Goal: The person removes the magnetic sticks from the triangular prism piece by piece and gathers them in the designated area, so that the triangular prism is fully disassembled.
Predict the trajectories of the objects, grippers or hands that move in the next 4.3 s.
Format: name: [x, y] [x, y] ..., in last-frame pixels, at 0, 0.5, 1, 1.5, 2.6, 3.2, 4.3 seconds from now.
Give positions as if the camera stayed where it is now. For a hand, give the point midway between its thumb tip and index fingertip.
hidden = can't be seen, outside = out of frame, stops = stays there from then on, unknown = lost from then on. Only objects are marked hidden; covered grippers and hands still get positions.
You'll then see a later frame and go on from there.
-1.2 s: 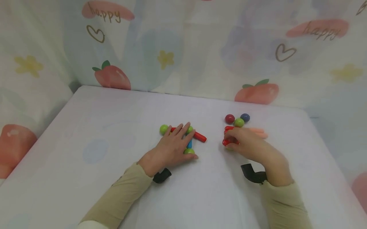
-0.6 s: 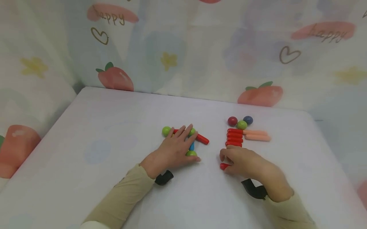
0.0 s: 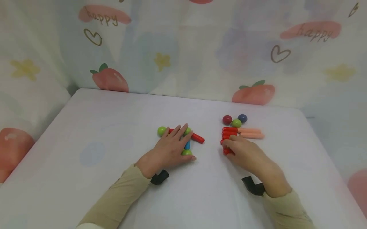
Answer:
short red magnetic stick: [197, 138] [197, 138] [196, 139] [200, 142] [198, 145] [207, 143] [235, 144]
right hand: [231, 153] [227, 151] [211, 143] [204, 143] [201, 146] [210, 144] [237, 149]

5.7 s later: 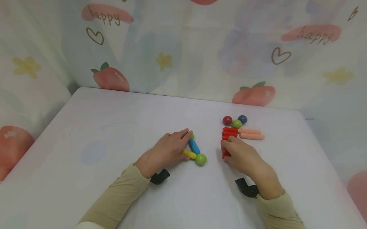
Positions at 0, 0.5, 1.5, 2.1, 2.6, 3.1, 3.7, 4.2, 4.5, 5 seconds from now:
green magnetic ball: [201, 160] [207, 155] [206, 158] [216, 148] [234, 135] [244, 126] [234, 112] [231, 112] [235, 115] [235, 115]
right hand: [229, 158] [209, 156] [208, 160] [216, 151] [233, 138] [244, 128] [237, 114] [234, 114] [233, 114] [232, 123]

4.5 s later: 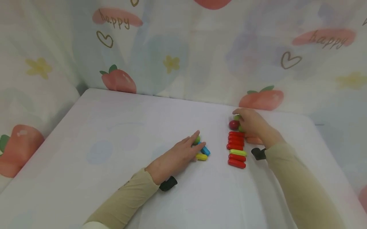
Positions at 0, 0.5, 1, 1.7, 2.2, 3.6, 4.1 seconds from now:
short blue magnetic stick: [205, 151] [205, 150] [204, 149] [201, 146] [206, 147] [236, 161] [234, 166]
right hand: [240, 118] [239, 127] [214, 147] [207, 149] [212, 152] [239, 164] [238, 168]

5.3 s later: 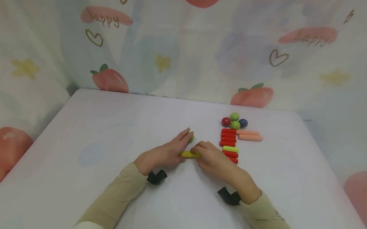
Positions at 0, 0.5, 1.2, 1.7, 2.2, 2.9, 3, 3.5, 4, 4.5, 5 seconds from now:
long yellow magnetic stick: [191, 155] [189, 158] [190, 155] [191, 157] [199, 151] [227, 138] [230, 138] [244, 138] [253, 137] [256, 140] [251, 142]
right hand: [199, 157] [196, 160] [198, 158] [199, 159] [208, 153] [233, 142] [236, 141] [246, 139] [253, 139] [256, 141] [251, 142]

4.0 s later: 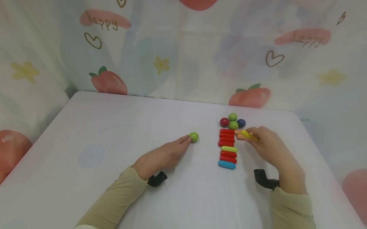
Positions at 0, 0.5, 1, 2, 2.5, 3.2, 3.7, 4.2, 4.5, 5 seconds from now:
long yellow magnetic stick: [250, 136] [253, 139] [249, 140] [243, 143] [247, 143] stops
green magnetic ball: [194, 137] [194, 137] [194, 137] [195, 138] [197, 141] [200, 144] [200, 144] [202, 151] [203, 152] [205, 154]
right hand: [251, 139] [254, 141] [249, 142] [249, 140] [244, 140] [219, 144] [206, 148] [203, 154] [204, 155] [205, 157]

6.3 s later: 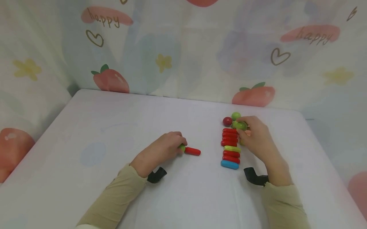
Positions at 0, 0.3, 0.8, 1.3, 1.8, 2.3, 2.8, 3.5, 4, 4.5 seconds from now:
green magnetic ball: [242, 126] [253, 123] [258, 123] [254, 124] stops
short red magnetic stick: [193, 151] [193, 151] [193, 152] [193, 152] [193, 151] [193, 152] [196, 151] [203, 145] [205, 146] [212, 144]
green magnetic ball: [182, 148] [183, 148] [182, 148] [182, 148] [182, 148] [182, 148] [186, 148] [189, 144] [191, 145] [197, 143]
left hand: [190, 150] [190, 150] [190, 150] [190, 150] [190, 149] [191, 149] [195, 150] [201, 147] [202, 148] [210, 147]
right hand: [243, 127] [254, 124] [259, 123] [256, 123] [253, 124] [234, 131] [208, 147] [212, 146] [215, 146] [221, 143]

